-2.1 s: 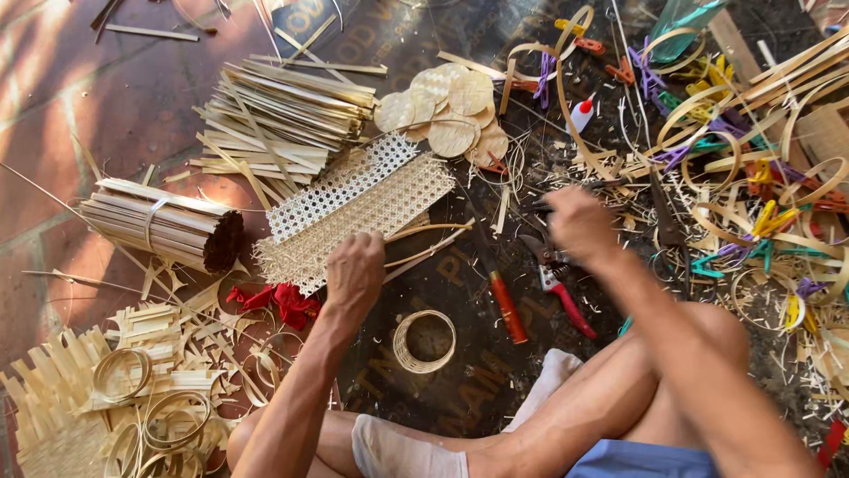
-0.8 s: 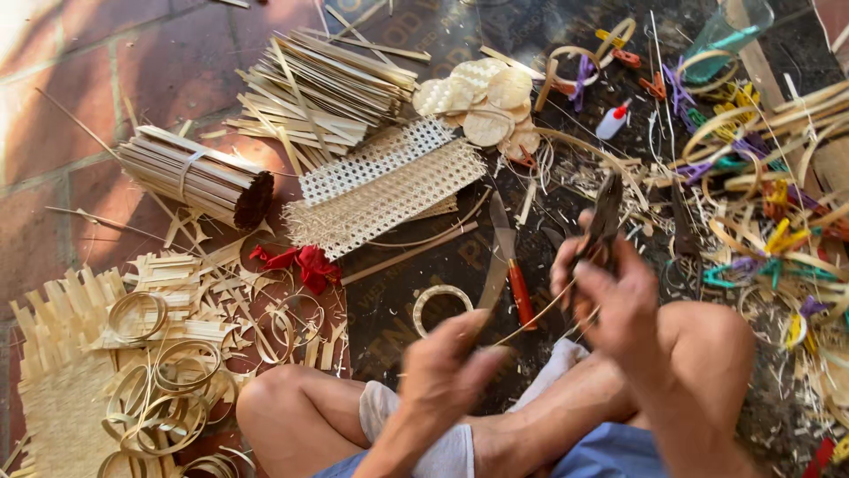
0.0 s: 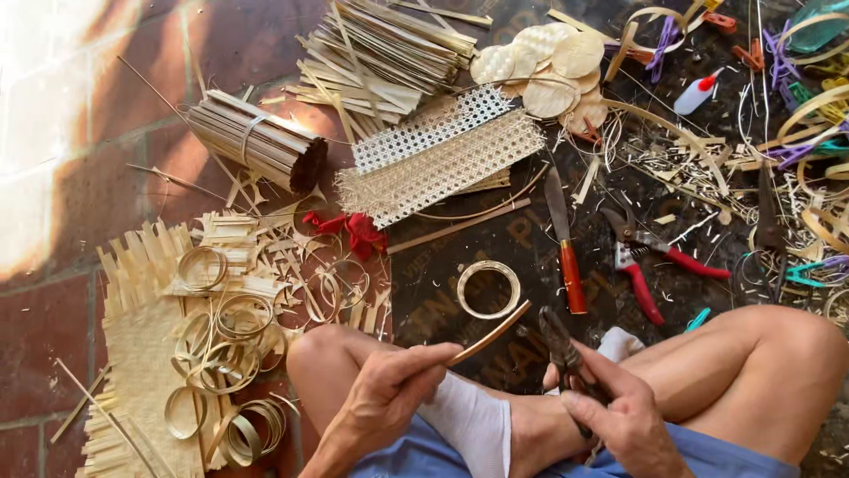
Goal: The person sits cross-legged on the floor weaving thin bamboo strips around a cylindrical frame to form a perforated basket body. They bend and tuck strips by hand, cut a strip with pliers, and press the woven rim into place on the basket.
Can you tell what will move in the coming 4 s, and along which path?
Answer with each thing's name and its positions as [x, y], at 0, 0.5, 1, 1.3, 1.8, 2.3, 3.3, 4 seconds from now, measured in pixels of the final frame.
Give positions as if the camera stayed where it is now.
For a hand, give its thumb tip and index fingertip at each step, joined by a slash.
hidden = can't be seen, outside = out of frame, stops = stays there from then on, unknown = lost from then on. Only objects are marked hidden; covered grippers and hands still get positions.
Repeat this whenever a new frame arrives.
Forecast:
thin curved bamboo strip: [486, 339] [483, 377] [461, 368] [402, 349] [373, 388] [365, 391] [299, 350] [362, 360]
dark metal pliers: [570, 365] [556, 374] [553, 383] [538, 396] [524, 410] [517, 413] [551, 380] [507, 383]
left hand: [439, 371]/[454, 347] [439, 397]/[452, 377] [503, 379]/[505, 354] [494, 393]/[491, 376] [480, 399]/[469, 387] [479, 405]/[464, 393] [290, 362]/[303, 333] [467, 381]/[462, 368]
right hand: [574, 399]/[563, 350] [559, 404]/[564, 355] [553, 392]/[565, 355] [540, 426]/[539, 381] [529, 432]/[532, 390] [520, 436]/[523, 395] [554, 402]/[543, 355] [517, 390]/[524, 349]

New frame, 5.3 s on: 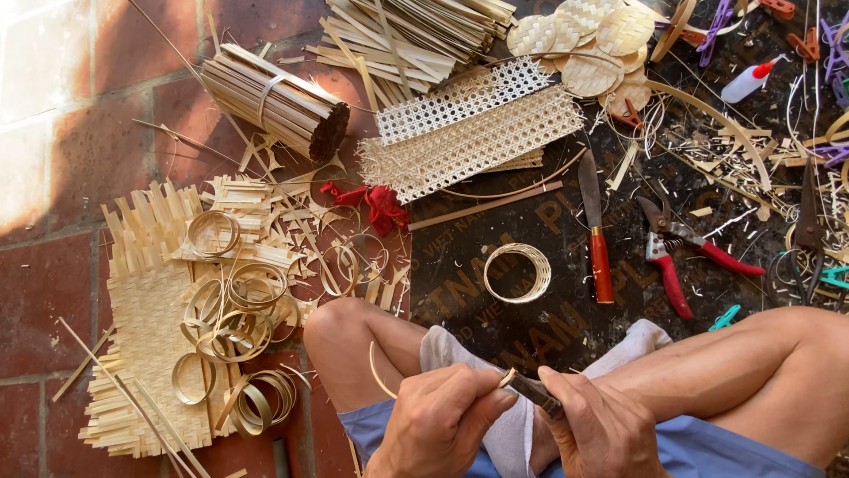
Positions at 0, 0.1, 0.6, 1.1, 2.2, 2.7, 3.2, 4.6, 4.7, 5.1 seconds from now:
thin curved bamboo strip: [381, 380] [383, 381] [401, 372] [418, 358] [390, 408] [417, 376] [426, 361] [397, 336] stops
dark metal pliers: [536, 394] [535, 393] [531, 405] [536, 417] [539, 400] [544, 416] [668, 205] [722, 197] stops
red-handled pruning shears: [677, 247] [677, 247] [677, 247] [677, 247] [677, 247] [677, 247] [677, 247] [551, 409] [553, 411] [552, 417]
left hand: [510, 396]/[499, 381] [510, 396]/[499, 383] [513, 408]/[498, 400] [517, 422]/[503, 410] [517, 407]/[507, 392] [516, 421]/[499, 415] [443, 389]/[449, 371] [490, 382]/[483, 375] [491, 384]/[484, 377] [491, 391]/[480, 381]
right hand: [543, 400]/[554, 367] [543, 401]/[554, 367] [533, 425]/[532, 392] [541, 460]/[535, 454] [546, 407]/[558, 378] [542, 440]/[536, 408] [669, 220]/[675, 191] [570, 419]/[560, 360] [573, 415]/[562, 363] [575, 414]/[561, 366]

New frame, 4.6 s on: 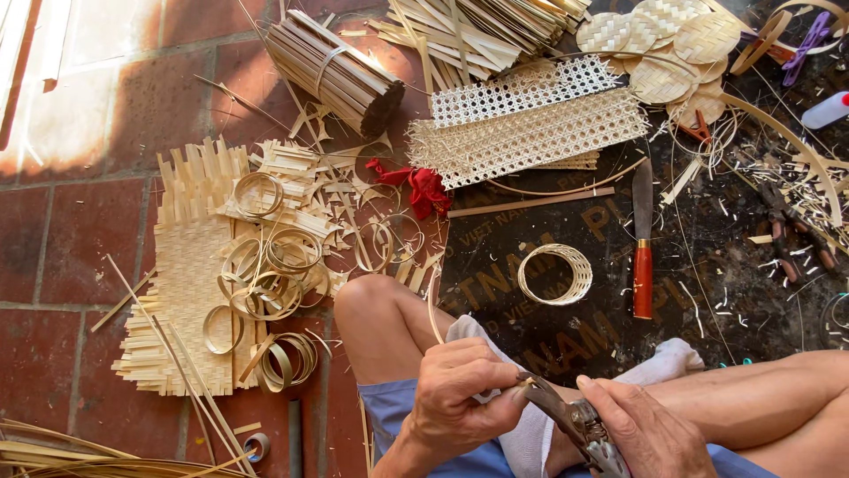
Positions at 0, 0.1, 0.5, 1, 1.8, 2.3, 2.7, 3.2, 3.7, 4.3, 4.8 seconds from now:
perforated woven bamboo cylinder: [554, 275] [554, 275] [554, 275] [554, 275] [554, 275] [554, 275] [585, 295] [594, 309] [594, 309] [566, 305] [573, 303]
thin curved bamboo strip: [435, 327] [435, 327] [435, 325] [438, 327] [528, 328] [673, 351] [732, 372] [685, 390] [679, 308] [599, 230] [620, 234]
red-handled pruning shears: [584, 425] [586, 427] [583, 433] [584, 440] [710, 275] [728, 285] stops
left hand: [525, 388]/[520, 379] [526, 390]/[520, 382] [525, 397]/[517, 386] [525, 400]/[516, 389] [392, 375]/[419, 369] [525, 296]/[501, 275] [551, 272]/[546, 268] [559, 280]/[555, 253] [541, 300]/[531, 293] [535, 308]/[530, 290] [541, 311]/[538, 285]
right hand: [596, 437]/[596, 377] [600, 434]/[597, 380] [602, 433]/[596, 383] [599, 442]/[594, 388] [692, 289]/[728, 259] [846, 393]/[820, 379] outside outside/[843, 443] [803, 372]/[778, 361] [577, 291]/[579, 278] [596, 304]/[603, 288]

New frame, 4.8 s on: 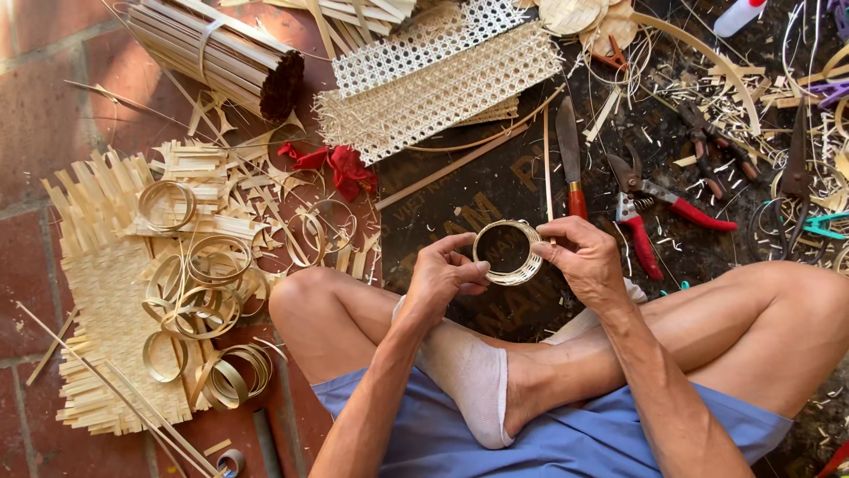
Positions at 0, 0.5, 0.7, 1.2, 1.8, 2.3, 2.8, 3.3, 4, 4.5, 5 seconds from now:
thin curved bamboo strip: [548, 173] [561, 175] [570, 288] [525, 298] [514, 231] [513, 229] [511, 230] [518, 223] [513, 227] stops
left hand: [485, 265]/[481, 240] [479, 260]/[468, 236] [451, 250]/[465, 235] [393, 268]/[413, 252] [493, 312]/[508, 295] [496, 313]/[511, 294] [494, 285]/[499, 285] [498, 295]/[508, 284] [488, 282]/[491, 281] [485, 285]/[489, 281] [484, 296]/[497, 280]
right hand: [535, 247]/[540, 231] [560, 244]/[566, 227] [693, 313]/[667, 294] [677, 264]/[649, 263] [538, 309]/[546, 299] [541, 306]/[539, 295] [540, 310]/[544, 306] [529, 329]/[531, 318] [528, 317]/[532, 308] stops

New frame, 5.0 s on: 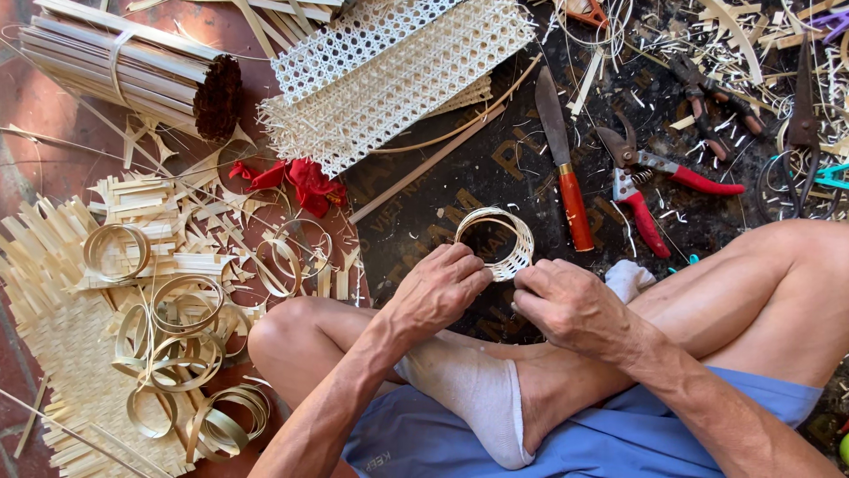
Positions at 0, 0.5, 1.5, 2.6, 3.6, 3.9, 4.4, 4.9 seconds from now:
thin curved bamboo strip: [492, 216] [495, 210] [500, 228] [498, 245] [487, 236] [497, 232] [501, 209] [483, 209]
left hand: [477, 293]/[488, 275] [486, 284]/[478, 283] [490, 300]/[488, 290] [486, 319]/[495, 287] [480, 313]/[499, 290] [483, 310]/[500, 289] [494, 283]/[507, 275] [494, 279]/[507, 270]
right hand: [522, 309]/[523, 299] [509, 274]/[507, 272] [521, 281]/[517, 267] [530, 297]/[534, 288] [518, 260]/[523, 234] [535, 261]/[533, 240] [539, 233]/[545, 227] [504, 213]/[517, 206]

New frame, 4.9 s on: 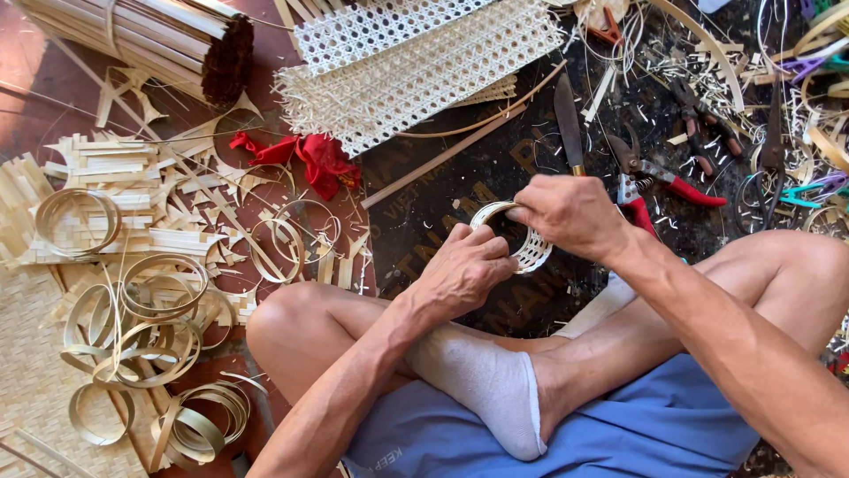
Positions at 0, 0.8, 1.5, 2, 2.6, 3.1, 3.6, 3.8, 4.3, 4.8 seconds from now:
perforated woven bamboo cylinder: [512, 236] [500, 302] [476, 360] [472, 360] [471, 350] [465, 352] [475, 347] [475, 347] [521, 288] [565, 294]
thin curved bamboo strip: [492, 208] [495, 274] [476, 355] [470, 355] [467, 339] [458, 320] [470, 322] [470, 321] [518, 259] [557, 251]
left hand: [499, 277]/[512, 269] [484, 380]/[504, 350] [463, 458]/[480, 410] [466, 450]/[480, 402] [468, 437]/[482, 394] [432, 407]/[440, 379] [465, 425]/[473, 391] [466, 426]/[477, 392] [488, 355]/[489, 337] [498, 322]/[528, 270]
right hand: [512, 213]/[525, 208] [556, 360]/[542, 324] [529, 428]/[500, 397] [529, 421]/[501, 394] [522, 423]/[494, 393] [510, 413]/[484, 393] [513, 408]/[494, 386] [521, 410]/[495, 385] [550, 356]/[550, 343] [613, 271]/[607, 265]

